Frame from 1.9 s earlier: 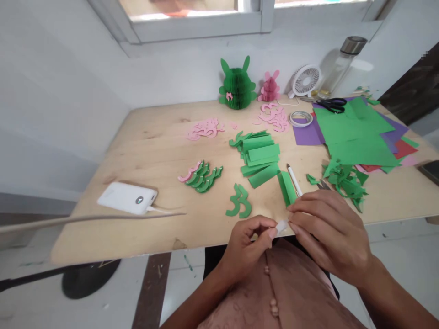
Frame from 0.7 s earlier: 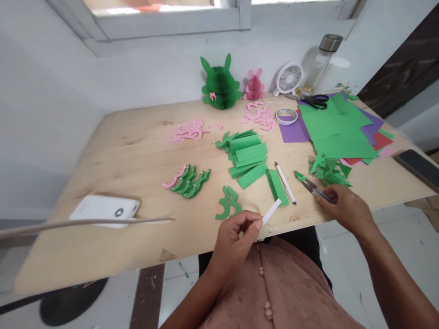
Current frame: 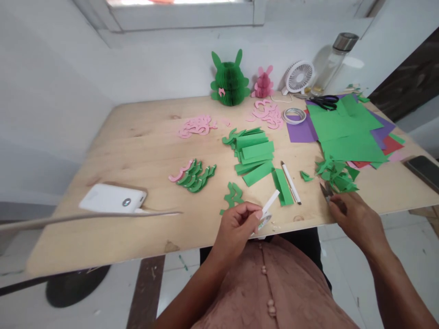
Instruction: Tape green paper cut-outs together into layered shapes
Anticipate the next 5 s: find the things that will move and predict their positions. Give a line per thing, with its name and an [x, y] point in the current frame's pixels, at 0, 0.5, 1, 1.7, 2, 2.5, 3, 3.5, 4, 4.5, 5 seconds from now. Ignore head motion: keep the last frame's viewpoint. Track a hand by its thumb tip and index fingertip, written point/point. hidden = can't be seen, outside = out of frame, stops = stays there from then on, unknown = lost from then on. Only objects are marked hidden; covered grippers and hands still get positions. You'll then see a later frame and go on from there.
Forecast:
white double-sided tape roll with loose end: [263, 220] [263, 219] [263, 218] [268, 213] stops
blue-handled thread snips: [331, 197] [334, 197] [321, 210] [298, 220] [297, 219] [297, 217] [296, 212] stops
right hand: [331, 204]/[332, 201] [334, 200]/[334, 198] [321, 202]/[309, 211] [297, 212]/[288, 218] [295, 212]/[288, 221] [297, 212]/[285, 216] [295, 211]/[287, 220] [294, 212]/[286, 220] [295, 212]/[288, 225] [296, 213]/[284, 216] [296, 212]/[285, 214]

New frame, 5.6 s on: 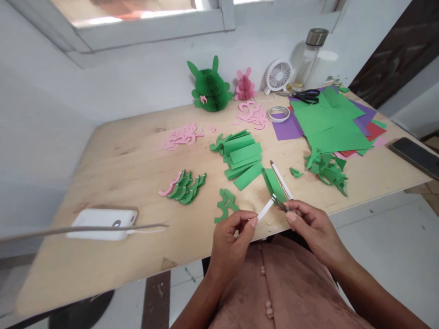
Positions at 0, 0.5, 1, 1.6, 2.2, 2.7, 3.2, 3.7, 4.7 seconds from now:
blue-handled thread snips: [286, 209] [285, 211] [285, 210] [290, 218] [290, 218] [290, 218] [285, 209] stops

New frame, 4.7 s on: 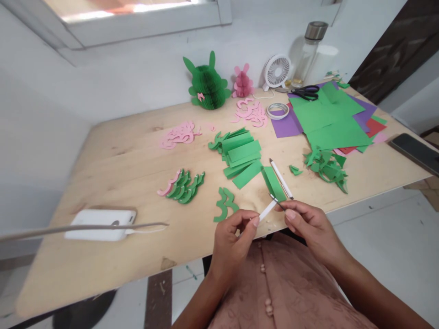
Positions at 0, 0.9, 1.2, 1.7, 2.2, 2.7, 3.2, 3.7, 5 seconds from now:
blue-handled thread snips: [283, 208] [286, 208] [285, 209] [284, 210] [284, 211] [283, 209] [284, 209] [284, 211] [292, 203]
right hand: [284, 211]/[274, 212] [284, 212]/[278, 211] [284, 213]/[277, 214] [285, 214]/[277, 212] [284, 214]/[274, 212] [284, 212]/[273, 214] [284, 214]/[273, 213] [283, 215]/[273, 211] [291, 211]/[285, 204]

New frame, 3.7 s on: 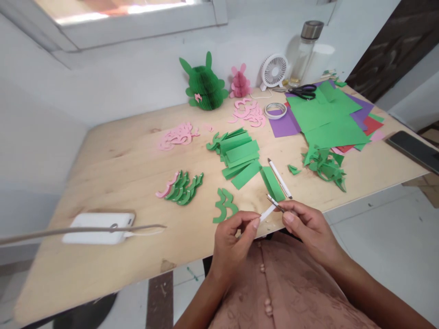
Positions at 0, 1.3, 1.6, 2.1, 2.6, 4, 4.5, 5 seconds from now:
white double-sided tape roll with loose end: [261, 218] [262, 218] [271, 206] [291, 180] [302, 176] [300, 180] stops
blue-handled thread snips: [283, 210] [290, 202] [315, 195] [348, 190] [353, 190] [251, 218] [248, 216] [239, 210]
left hand: [257, 221]/[261, 225] [257, 221]/[262, 225] [268, 209]/[273, 211] [312, 189]/[308, 189] [318, 184]/[322, 180] [220, 224]/[221, 217] [218, 225]/[221, 218] [202, 224]/[207, 220]
right hand: [282, 215]/[271, 211] [289, 211]/[284, 203] [314, 201]/[307, 195] [344, 198]/[339, 190] [351, 200]/[345, 191] [249, 224]/[247, 220] [248, 223]/[245, 219] [239, 216]/[237, 213]

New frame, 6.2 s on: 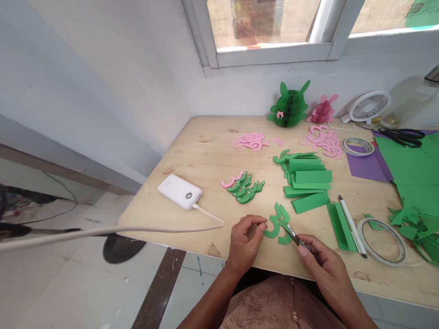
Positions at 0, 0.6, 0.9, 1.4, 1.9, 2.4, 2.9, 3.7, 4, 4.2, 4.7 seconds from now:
left hand: [264, 225]/[267, 224] [267, 228]/[268, 225] [271, 224]/[273, 222] [282, 224]/[284, 223] [282, 225]/[285, 229] [281, 228]/[283, 231] [279, 230]/[280, 231] [275, 230]/[279, 236] stops
right hand: [299, 247]/[291, 240] [296, 248]/[289, 241] [295, 250]/[288, 240] [295, 251]/[287, 241] [294, 252]/[287, 245] [293, 253]/[286, 244] [292, 253]/[287, 247] stops

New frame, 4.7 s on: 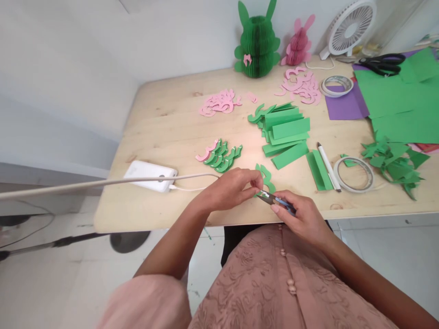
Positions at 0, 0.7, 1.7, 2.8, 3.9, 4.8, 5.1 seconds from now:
blue-handled thread snips: [276, 201] [277, 200] [303, 196] [334, 176] stops
tiny white tape piece: [261, 193] [255, 189] [254, 186] [260, 191] [270, 197] [273, 184] [265, 175]
left hand: [256, 189]/[261, 194] [254, 188]/[258, 192] [255, 185]/[253, 187] [260, 190]/[256, 192] [272, 197]/[267, 198] [252, 195]/[255, 196] [252, 193]/[257, 194]
right hand: [273, 207]/[270, 204] [273, 207]/[270, 203] [299, 202]/[296, 192] [308, 189]/[300, 180] [272, 197]/[271, 198] [274, 185]/[272, 185] [268, 177]/[266, 177]

